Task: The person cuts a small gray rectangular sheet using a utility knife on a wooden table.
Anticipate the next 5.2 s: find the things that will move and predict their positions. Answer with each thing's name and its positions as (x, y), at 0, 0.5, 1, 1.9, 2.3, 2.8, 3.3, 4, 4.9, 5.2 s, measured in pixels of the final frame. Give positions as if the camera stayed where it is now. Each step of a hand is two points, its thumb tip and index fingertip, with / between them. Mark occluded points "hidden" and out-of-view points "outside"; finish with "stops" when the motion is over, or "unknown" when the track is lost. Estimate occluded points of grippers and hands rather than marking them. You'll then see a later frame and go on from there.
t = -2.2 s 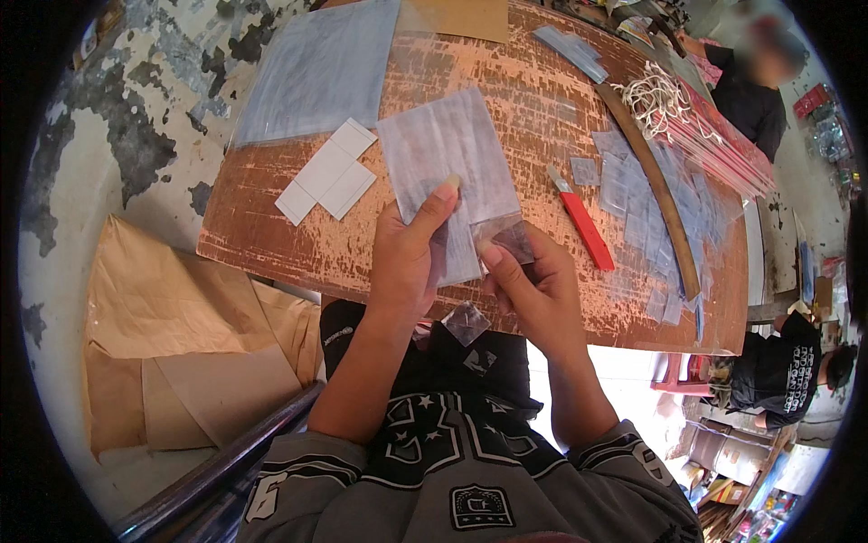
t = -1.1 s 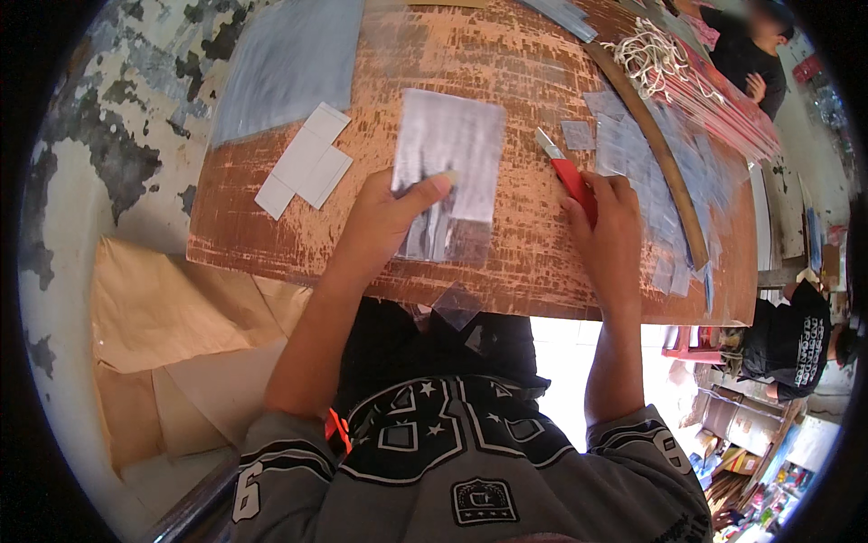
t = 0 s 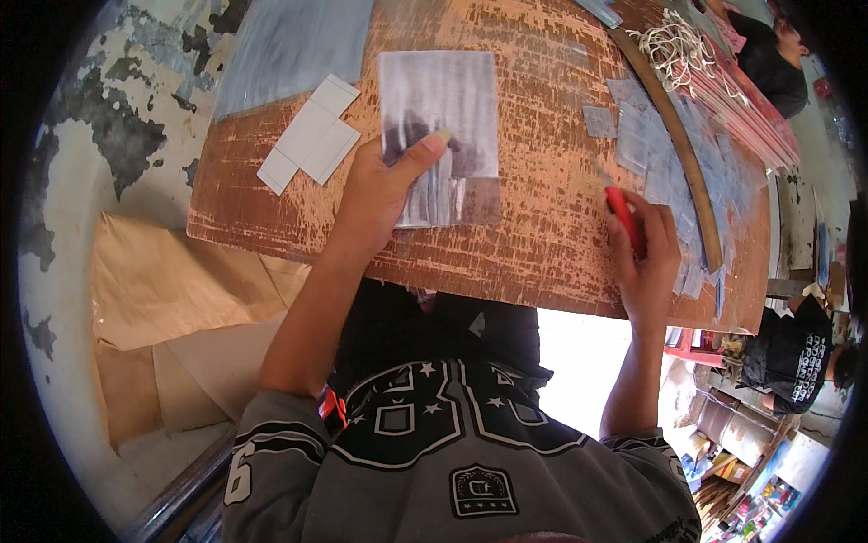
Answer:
gray translucent plastic sheet: (439, 136) (443, 131) (443, 138) (492, 185) (480, 176) (479, 166) (478, 164) (484, 178) (469, 176) (470, 190)
left hand: (440, 135)/(445, 133) (436, 137)/(444, 128) (450, 154)/(459, 145) (487, 201)/(489, 173) (470, 192)/(482, 165) (474, 186)/(464, 155) (475, 176)/(471, 153) (482, 187)/(488, 169) (480, 206)/(472, 179) (477, 212)/(474, 184)
right hand: (616, 223)/(625, 196) (584, 198)/(593, 178) (525, 211)/(522, 206) (567, 262)/(547, 281) (549, 256)/(517, 261) (524, 255)/(510, 239) (540, 229)/(526, 220) (523, 227)/(526, 218) (512, 233)/(502, 217) (510, 241)/(500, 228)

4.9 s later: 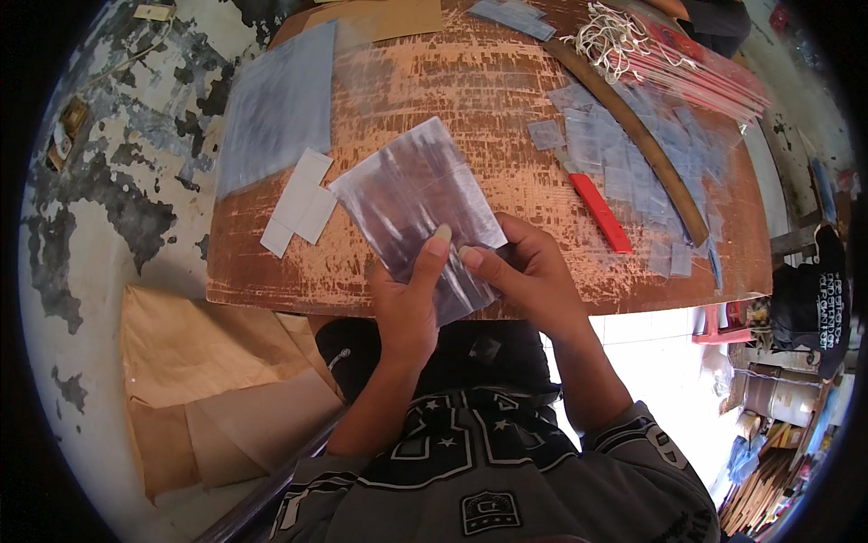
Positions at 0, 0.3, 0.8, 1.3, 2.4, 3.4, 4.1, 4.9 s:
gray translucent plastic sheet: (423, 214) (427, 226) (436, 230) (427, 222) (442, 245) (444, 252) (444, 251) (439, 257)
red utility knife: (597, 206) (597, 206) (597, 206) (597, 206) (597, 206) (507, 299) (514, 299) (522, 299)
left hand: (436, 237)/(429, 216) (435, 243)/(432, 220) (440, 240)/(438, 220) (444, 239)/(439, 221) (414, 173)/(390, 193) (412, 180)/(391, 199) stops
right hand: (469, 254)/(462, 243) (468, 262)/(463, 253) (484, 264)/(489, 258) (485, 241)/(483, 253) (495, 228)/(500, 221) (537, 328)/(505, 279) (548, 321)/(499, 269) (540, 334)/(503, 281)

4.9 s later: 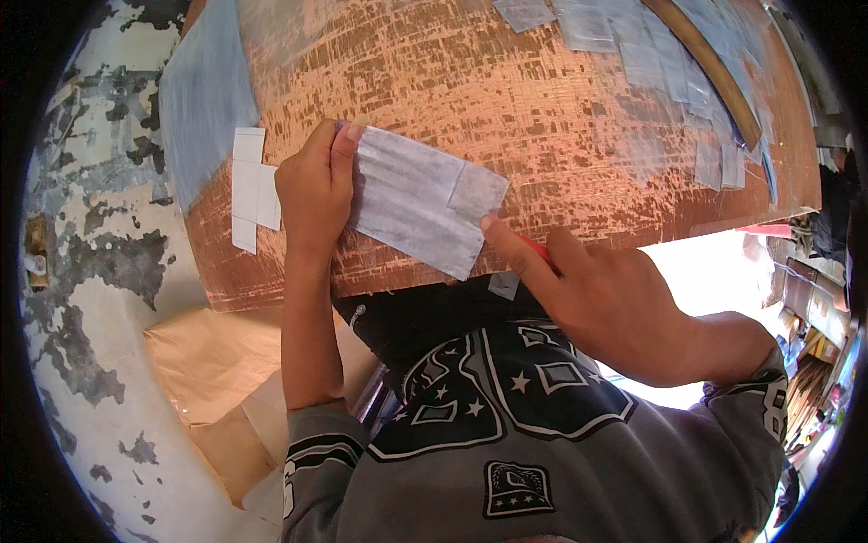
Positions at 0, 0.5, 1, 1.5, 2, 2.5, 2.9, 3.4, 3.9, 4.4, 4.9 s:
gray translucent plastic sheet: (423, 200) (424, 201) (424, 201) (425, 201) (424, 203) (426, 199) (427, 194) (424, 191) (418, 192) (397, 189) (396, 188)
red utility knife: (534, 248) (534, 249) (534, 249) (534, 250) (518, 251) (530, 249) (540, 245) (609, 92) (608, 47) (630, 73) (630, 73)
left hand: (355, 122)/(346, 140) (354, 122)/(347, 142) (356, 122)/(346, 144) (355, 124)/(347, 143) (353, 126)/(347, 144) (358, 122)/(349, 141) (358, 122)/(352, 140) (347, 122)/(345, 139) (332, 131)/(334, 148) (327, 123)/(333, 144) (325, 124)/(332, 144)
right hand: (565, 282)/(506, 225) (570, 279)/(507, 218) (564, 276)/(498, 217) (559, 283)/(496, 226) (546, 285)/(498, 229) (552, 281)/(500, 220) (566, 277)/(504, 219) (625, 127)/(617, 66) (583, 97)/(587, 51) (479, 207)/(483, 189) (468, 207)/(466, 193)

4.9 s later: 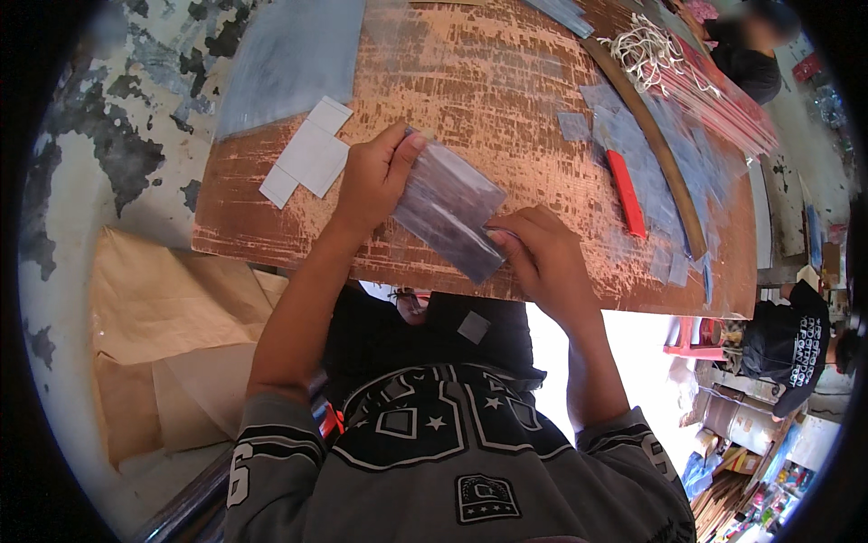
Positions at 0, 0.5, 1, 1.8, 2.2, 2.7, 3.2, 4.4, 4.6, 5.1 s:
gray translucent plastic sheet: (448, 206) (467, 207) (369, 174) (381, 210) (373, 218) (371, 233) (470, 332) (519, 188) (516, 185) (496, 209)
small square plastic offcut: (473, 327) (473, 327) (473, 327) hidden hidden (711, 207) hidden hidden hidden hidden
left hand: (421, 134)/(407, 153) (433, 128)/(423, 143) (262, 90)/(286, 113) (309, 156)/(320, 165) (302, 164)/(308, 176) (305, 178)/(309, 182) (473, 278)/(437, 267) (490, 264)/(474, 210) (488, 262)/(469, 204) (474, 259)/(500, 238)
right hand: (496, 240)/(497, 230) (523, 244)/(521, 231) (470, 362)/(480, 338) (459, 327)/(462, 313) (470, 339)/(467, 324) (693, 223)/(706, 198) (470, 335)/(465, 293) (542, 193)/(523, 198) (536, 194)/(520, 199) (522, 220)/(506, 219)

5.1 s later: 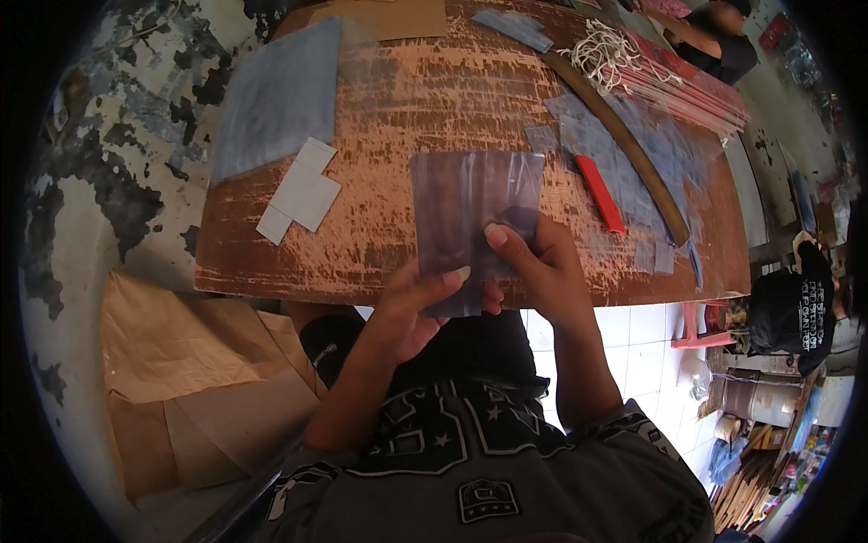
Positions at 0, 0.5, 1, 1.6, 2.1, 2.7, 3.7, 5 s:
gray translucent plastic sheet: (472, 224) (472, 236) (473, 237) (471, 244) (477, 263) (471, 310) (444, 279) (363, 192)
left hand: (457, 272)/(481, 251) (467, 277)/(484, 254) (473, 277)/(483, 265) (468, 273)/(470, 265) (470, 287)/(467, 286) (467, 328)/(460, 332) (429, 295)/(427, 306) (353, 203)/(352, 213)
right hand: (495, 230)/(483, 233) (495, 257)/(477, 251) (495, 273)/(476, 261) (507, 250)/(491, 231) (513, 251)/(510, 259) (494, 298)/(494, 290) (564, 251)/(572, 263) (548, 251)/(564, 257)

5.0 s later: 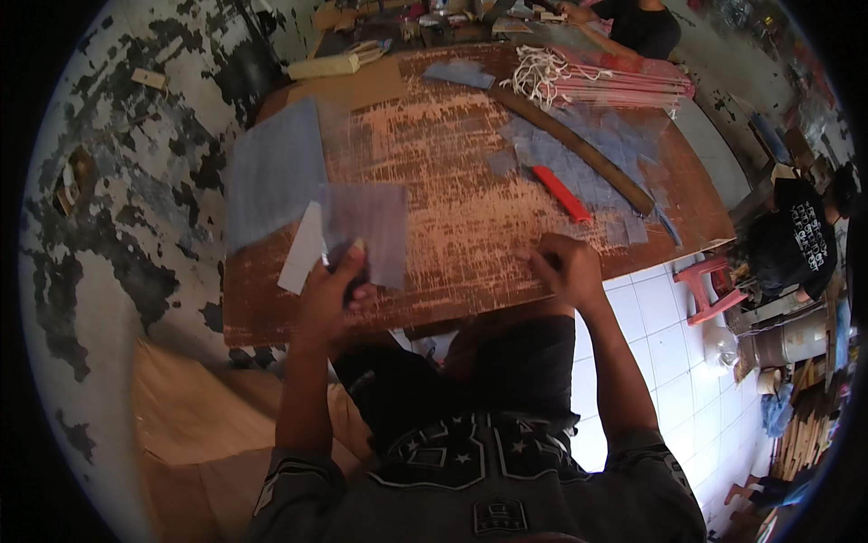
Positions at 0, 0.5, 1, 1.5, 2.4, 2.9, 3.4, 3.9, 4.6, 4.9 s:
gray translucent plastic sheet: (364, 235) (277, 281) (342, 265) (402, 260) (431, 257) stops
red utility knife: (559, 190) (559, 190) (559, 190) (559, 190) (556, 187) (557, 177) (515, 260) (470, 283) stops
left hand: (357, 244)/(357, 255) (278, 296)/(291, 302) (338, 277)/(338, 292) (395, 269)/(390, 291) (422, 265)/(408, 283) (423, 261)/(409, 279) stops
right hand: (528, 252)/(544, 254) (529, 250)/(545, 255) (527, 254)/(540, 256) (525, 260)/(539, 259) (561, 203)/(570, 194) (557, 190)/(564, 180) (524, 274)/(513, 235) (492, 300)/(470, 265) (493, 299)/(463, 267) (492, 300)/(463, 267)

